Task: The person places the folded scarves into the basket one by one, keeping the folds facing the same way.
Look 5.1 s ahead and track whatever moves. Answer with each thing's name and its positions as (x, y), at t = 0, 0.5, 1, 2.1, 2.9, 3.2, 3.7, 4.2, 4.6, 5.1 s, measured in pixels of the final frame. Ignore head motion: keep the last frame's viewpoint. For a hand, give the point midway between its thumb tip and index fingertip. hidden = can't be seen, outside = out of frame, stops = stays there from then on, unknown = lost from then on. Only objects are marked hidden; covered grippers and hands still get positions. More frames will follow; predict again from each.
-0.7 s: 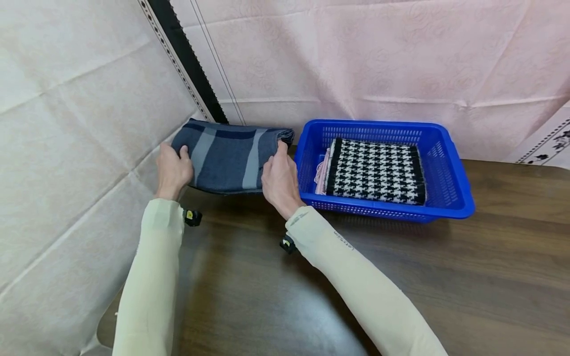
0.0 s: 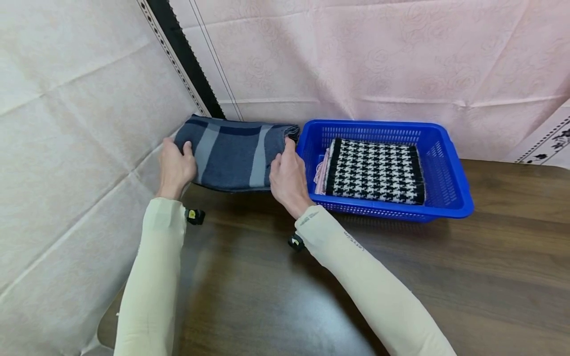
folded blue-grey striped scarf: (233, 155) (238, 155) (244, 154) (258, 152) (268, 153) (274, 153) (282, 153) (292, 153) (301, 152) (312, 152)
left hand: (179, 140) (183, 140) (188, 138) (202, 136) (212, 137) (217, 137) (225, 136) (235, 134) (243, 134) (254, 133)
right hand: (280, 143) (285, 141) (291, 141) (309, 140) (321, 140) (326, 141) (338, 143) (348, 143) (356, 142) (369, 142)

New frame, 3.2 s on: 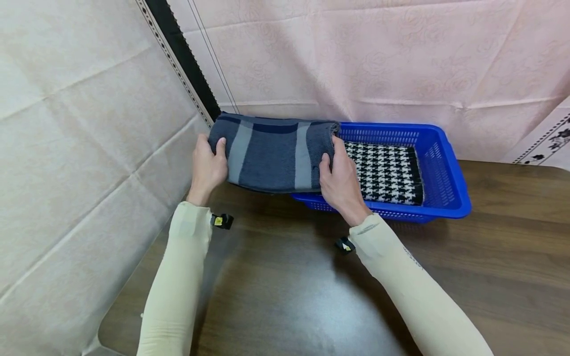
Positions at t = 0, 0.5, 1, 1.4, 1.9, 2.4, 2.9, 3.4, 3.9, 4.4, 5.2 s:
folded blue-grey striped scarf: (273, 154) (282, 154) (291, 155) (300, 154) (311, 153) (323, 153) (337, 153) (346, 152) (355, 152) (366, 153) (377, 152)
left hand: (217, 139) (225, 138) (235, 136) (243, 136) (254, 135) (267, 136) (279, 135) (287, 136) (293, 136) (304, 136) (314, 137)
right hand: (325, 143) (336, 145) (347, 144) (354, 143) (367, 144) (381, 142) (395, 138) (406, 137) (415, 136) (427, 136) (438, 139)

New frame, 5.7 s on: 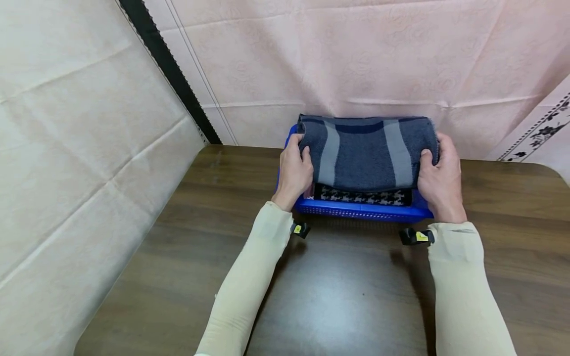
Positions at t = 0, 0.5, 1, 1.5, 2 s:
folded blue-grey striped scarf: (366, 154) (366, 159) (365, 164) (362, 168) hidden
left hand: (306, 140) (306, 143) (304, 148) (298, 156) unknown
right hand: (424, 140) (423, 141) (426, 147) (422, 158) unknown

